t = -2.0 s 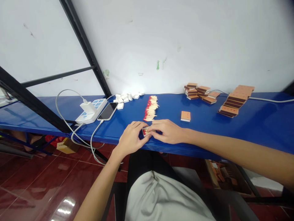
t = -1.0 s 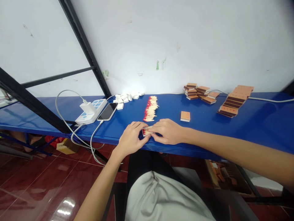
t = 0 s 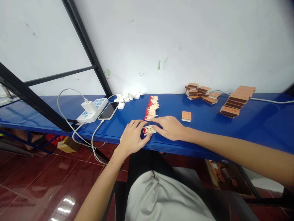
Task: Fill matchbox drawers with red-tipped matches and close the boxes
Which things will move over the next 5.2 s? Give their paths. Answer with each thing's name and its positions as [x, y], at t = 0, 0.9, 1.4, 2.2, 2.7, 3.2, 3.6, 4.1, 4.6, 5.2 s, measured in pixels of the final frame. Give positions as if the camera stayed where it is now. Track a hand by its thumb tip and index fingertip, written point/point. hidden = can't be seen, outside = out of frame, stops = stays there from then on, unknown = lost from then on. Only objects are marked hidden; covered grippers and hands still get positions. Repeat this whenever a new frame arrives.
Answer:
right hand: [153, 126]/[150, 121] [152, 126]/[150, 120] [152, 126]/[151, 121] [152, 126]/[150, 120] [152, 126]/[150, 120] [152, 125]/[151, 121] [153, 124]/[150, 120] [160, 120]/[156, 119] [156, 120]/[156, 121] [157, 121]/[150, 122]

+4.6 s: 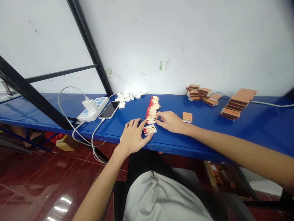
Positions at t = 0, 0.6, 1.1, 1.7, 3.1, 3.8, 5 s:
right hand: [157, 120]/[157, 121] [158, 121]/[151, 122] [157, 122]/[149, 122] [157, 122]/[149, 121] [156, 124]/[154, 123] [158, 124]/[158, 126] [162, 123]/[163, 123]

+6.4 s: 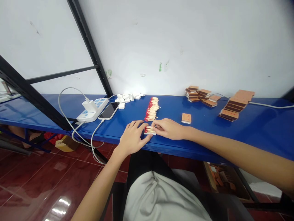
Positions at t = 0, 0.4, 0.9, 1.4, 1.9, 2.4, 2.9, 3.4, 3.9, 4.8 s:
orange matchbox sleeve: [187, 118] [187, 118] [187, 118] [187, 118] [187, 118] [187, 118] [187, 118] [187, 118] [179, 121] [165, 127]
left hand: [152, 134]/[149, 127] [150, 133]/[151, 128] [149, 133]/[151, 127] [150, 133]/[151, 128] [150, 133]/[150, 131] [148, 132]/[149, 133] [148, 132]/[150, 132] [148, 132]/[150, 130] [148, 132]/[153, 128] [149, 132]/[153, 126]
right hand: [153, 130]/[155, 131] [154, 129]/[156, 131] [157, 126]/[156, 128] [155, 127]/[155, 128] [155, 128]/[154, 129] [155, 128]/[154, 129] [155, 128]/[154, 129] [155, 128]/[155, 129] [164, 116]/[166, 112] [163, 130]/[156, 126]

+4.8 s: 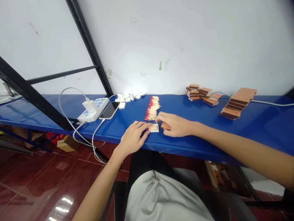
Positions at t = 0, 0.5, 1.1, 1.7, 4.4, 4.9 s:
right hand: [164, 130]/[157, 125] [159, 134]/[150, 123] [159, 134]/[151, 124] [157, 134]/[152, 125] [220, 109]/[220, 108] [189, 99]/[187, 96]

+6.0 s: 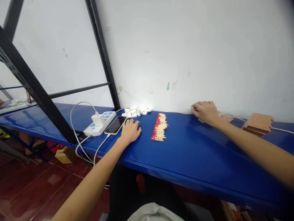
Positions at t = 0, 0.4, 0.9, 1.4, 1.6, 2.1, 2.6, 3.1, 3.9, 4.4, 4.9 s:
white matchbox drawer: [131, 126] [133, 132] [156, 148] [158, 153] [158, 154] stops
orange matchbox sleeve: [195, 109] [183, 135] [187, 134] stops
left hand: [140, 127]/[139, 123] [139, 132]/[141, 132] [153, 132]/[156, 135] [149, 146]/[147, 150] [152, 147]/[149, 147] [153, 148]/[152, 147] [154, 148]/[155, 145] [155, 148]/[155, 146] stops
right hand: [193, 107]/[194, 108] [181, 137]/[182, 135] [161, 153]/[154, 147] [161, 153]/[157, 144] [166, 141]/[163, 138] [163, 143]/[164, 140] [162, 139]/[162, 136] [164, 139]/[163, 139] [163, 142]/[163, 144] [166, 142]/[167, 145] [166, 144]/[166, 146]

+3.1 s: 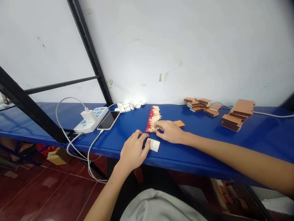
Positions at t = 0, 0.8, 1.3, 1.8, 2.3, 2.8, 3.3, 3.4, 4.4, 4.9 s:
right hand: [158, 131]/[156, 130] [157, 133]/[157, 134] [160, 133]/[161, 135] [160, 135]/[160, 136] [160, 135]/[159, 136] [159, 136]/[156, 139] [158, 137]/[154, 138] [158, 137]/[154, 138] [159, 134]/[158, 139] [159, 133]/[153, 133]

